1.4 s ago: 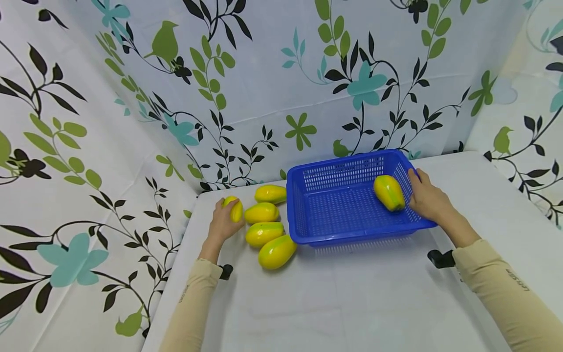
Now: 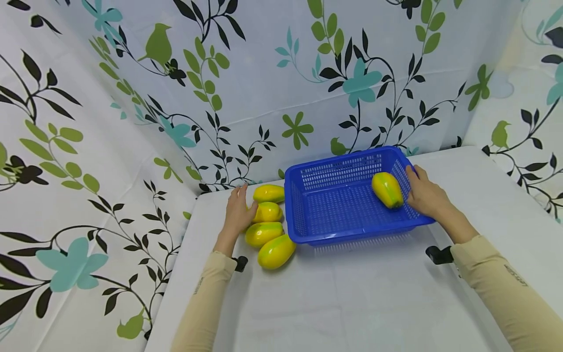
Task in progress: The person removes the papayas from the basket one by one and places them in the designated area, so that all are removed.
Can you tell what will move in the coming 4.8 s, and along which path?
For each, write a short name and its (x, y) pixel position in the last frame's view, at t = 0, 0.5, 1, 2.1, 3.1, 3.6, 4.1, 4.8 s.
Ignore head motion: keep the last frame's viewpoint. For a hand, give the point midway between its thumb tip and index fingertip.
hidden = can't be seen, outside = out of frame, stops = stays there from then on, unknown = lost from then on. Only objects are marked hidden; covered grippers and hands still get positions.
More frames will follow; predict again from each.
left hand: (248, 192) (273, 172) (298, 167) (342, 160) (388, 187) (393, 188) (390, 188) (379, 185)

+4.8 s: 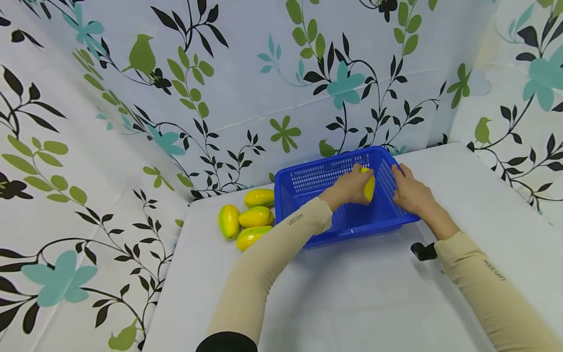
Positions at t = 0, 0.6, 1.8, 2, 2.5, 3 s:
yellow-green papaya: (365, 185) (353, 182) (256, 212) (239, 227) (229, 256) (234, 262)
left hand: (366, 185) (353, 185) (256, 214) (239, 228) (229, 256) (233, 261)

